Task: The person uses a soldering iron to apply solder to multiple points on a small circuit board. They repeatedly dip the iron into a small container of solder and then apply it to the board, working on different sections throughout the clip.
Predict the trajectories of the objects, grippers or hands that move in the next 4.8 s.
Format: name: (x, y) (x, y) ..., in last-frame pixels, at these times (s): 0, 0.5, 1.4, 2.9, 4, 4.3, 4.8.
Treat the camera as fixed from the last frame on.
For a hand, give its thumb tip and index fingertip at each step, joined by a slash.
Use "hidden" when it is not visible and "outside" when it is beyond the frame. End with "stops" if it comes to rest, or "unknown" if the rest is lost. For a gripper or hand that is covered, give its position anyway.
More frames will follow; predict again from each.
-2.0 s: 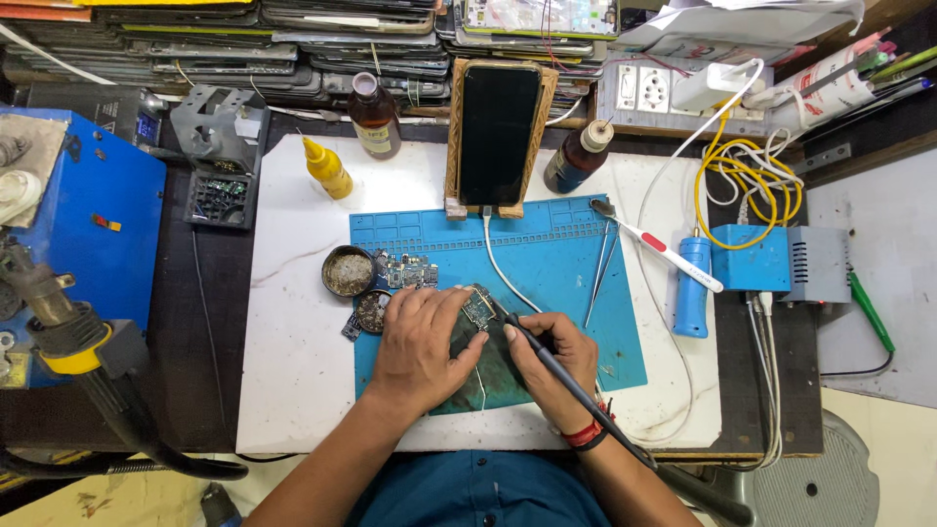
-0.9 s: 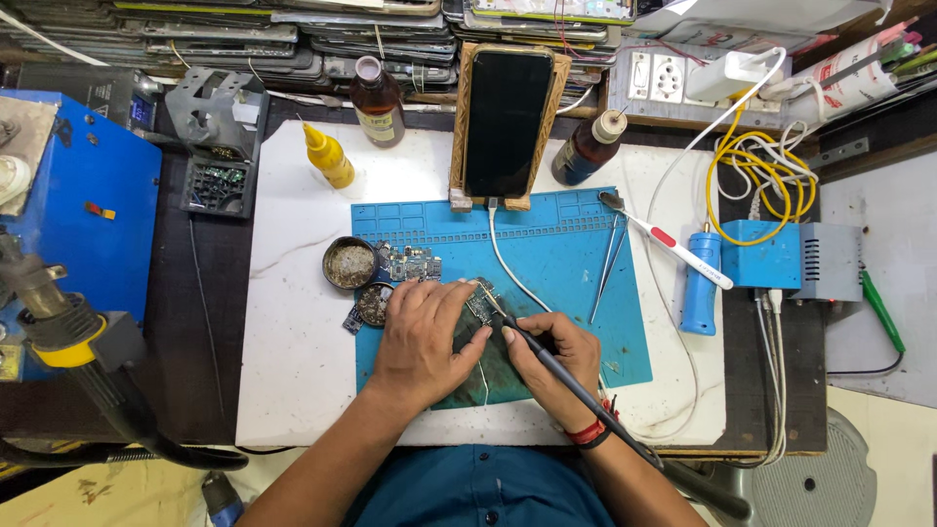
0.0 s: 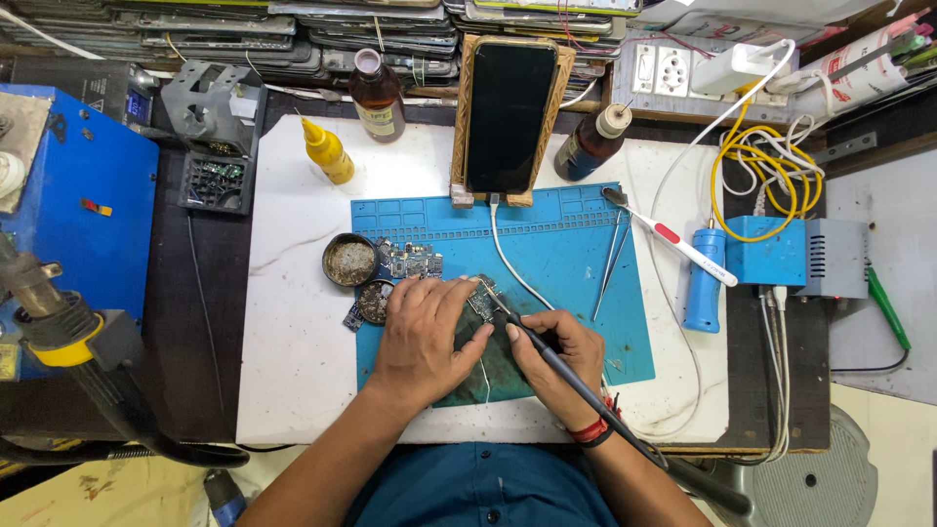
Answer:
black soldering iron: (564, 370) (564, 370) (564, 373) (602, 392) (568, 382) stops
L-shaped phone circuit board: (483, 302) (483, 302) hidden (493, 318) stops
right hand: (512, 330)/(522, 323) (513, 330)/(521, 322) (516, 333)/(525, 328) (556, 342)/(565, 343) (509, 342)/(520, 340) stops

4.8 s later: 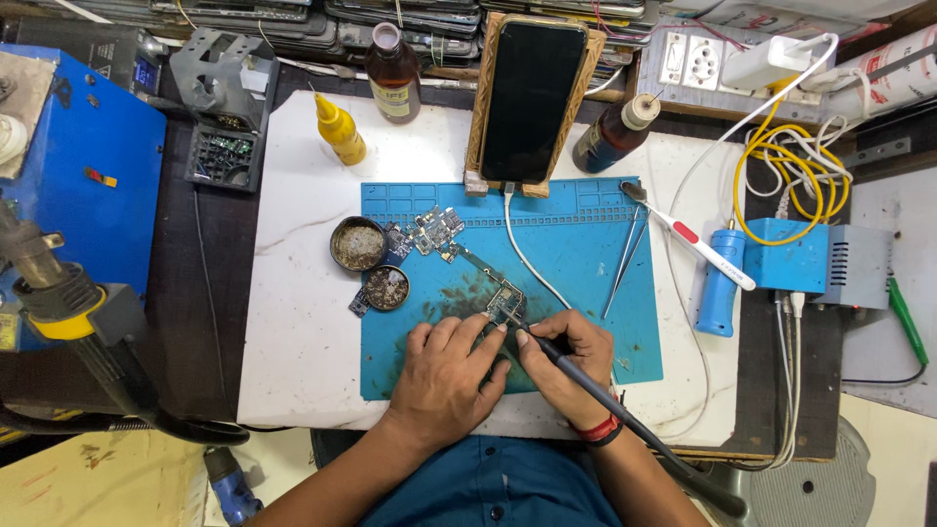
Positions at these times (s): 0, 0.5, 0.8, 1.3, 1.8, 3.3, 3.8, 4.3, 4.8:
black soldering iron: (581, 378) (591, 364) (585, 365) (583, 366) (584, 363) (615, 373) (577, 345) (605, 364) (573, 358)
L-shaped phone circuit board: (505, 303) (504, 305) (504, 304) (503, 304) (503, 305) (571, 332) (558, 312) (495, 301) (473, 291)
left hand: (504, 370)/(500, 325) (505, 368)/(500, 327) (505, 367)/(500, 326) (505, 368)/(499, 326) (505, 369)/(500, 327) (506, 369)/(498, 345) (480, 371)/(477, 346) (487, 337)/(470, 287) (463, 319)/(462, 278)
right hand: (525, 334)/(534, 333) (538, 324)/(547, 323) (531, 324)/(540, 323) (530, 324)/(540, 323) (535, 321)/(543, 318) (576, 328)/(595, 300) (535, 311)/(570, 279) (584, 329)/(600, 295) (527, 324)/(532, 314)

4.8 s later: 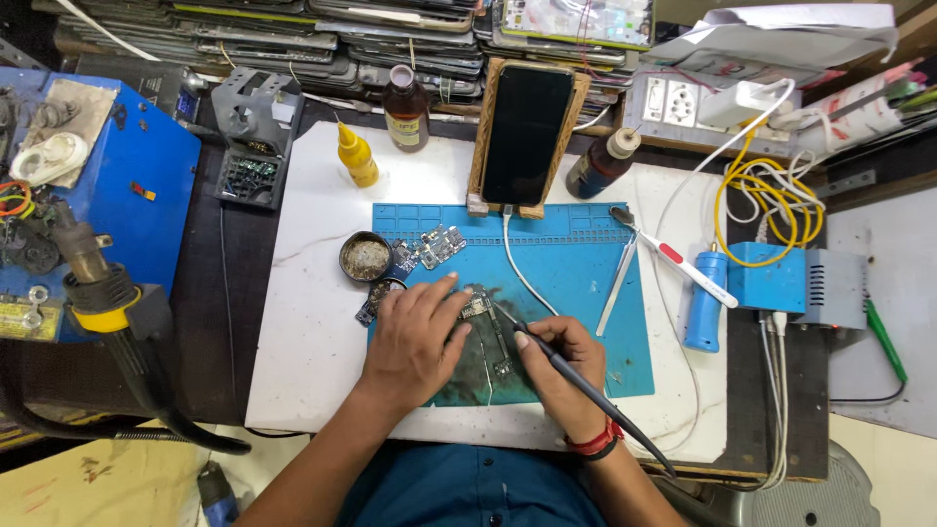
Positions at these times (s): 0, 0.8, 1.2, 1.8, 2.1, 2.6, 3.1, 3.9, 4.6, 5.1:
black soldering iron: (568, 372) (556, 369) stops
left hand: (465, 332)/(464, 293) (462, 331)/(476, 311) stops
right hand: (525, 339)/(530, 330) (514, 339)/(521, 337) (513, 338)/(521, 338) (512, 336)/(519, 335) stops

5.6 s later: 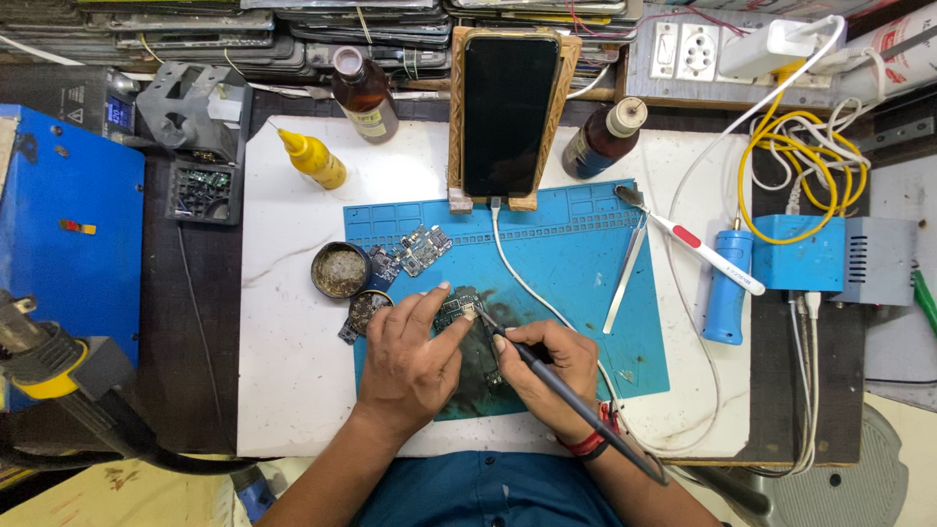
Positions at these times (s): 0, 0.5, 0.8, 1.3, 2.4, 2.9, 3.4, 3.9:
black soldering iron: (549, 378) (550, 376) (552, 375) (552, 374) (571, 392) (551, 390) stops
right hand: (501, 340)/(509, 334) (503, 341)/(511, 335) (503, 337)/(512, 333) (503, 337)/(511, 331) (522, 344)/(530, 339) (507, 352)/(516, 349) stops

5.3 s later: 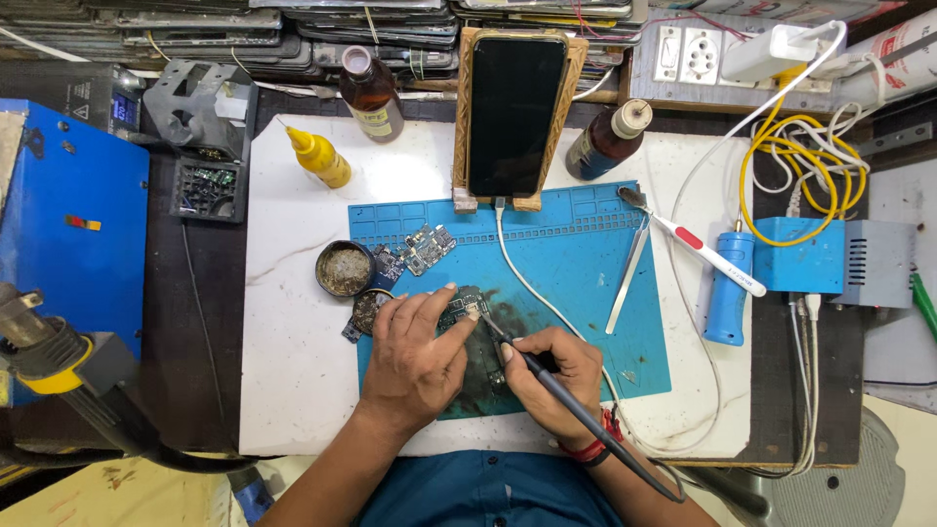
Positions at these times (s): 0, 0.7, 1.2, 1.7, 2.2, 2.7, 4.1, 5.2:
black soldering iron: (552, 385) (552, 381) (551, 381) (551, 381) (551, 380) (552, 378) (556, 377) (608, 377)
L-shaped phone circuit board: (463, 306) (463, 305) (464, 303) (463, 302) (464, 303) (464, 301) (466, 304) (465, 331)
left hand: (462, 339)/(469, 315) (462, 338)/(468, 313) (461, 340)/(469, 313) (461, 338)/(468, 314) (460, 337)/(469, 311) (461, 338)/(470, 313) (463, 339)/(472, 311) (466, 367)/(450, 321)
right hand: (510, 348)/(518, 347) (507, 346)/(517, 345) (508, 345)/(518, 343) (507, 344)/(516, 342) (507, 343)/(516, 339) (508, 341)/(518, 339) (510, 339)/(518, 335) (565, 332)/(568, 319)

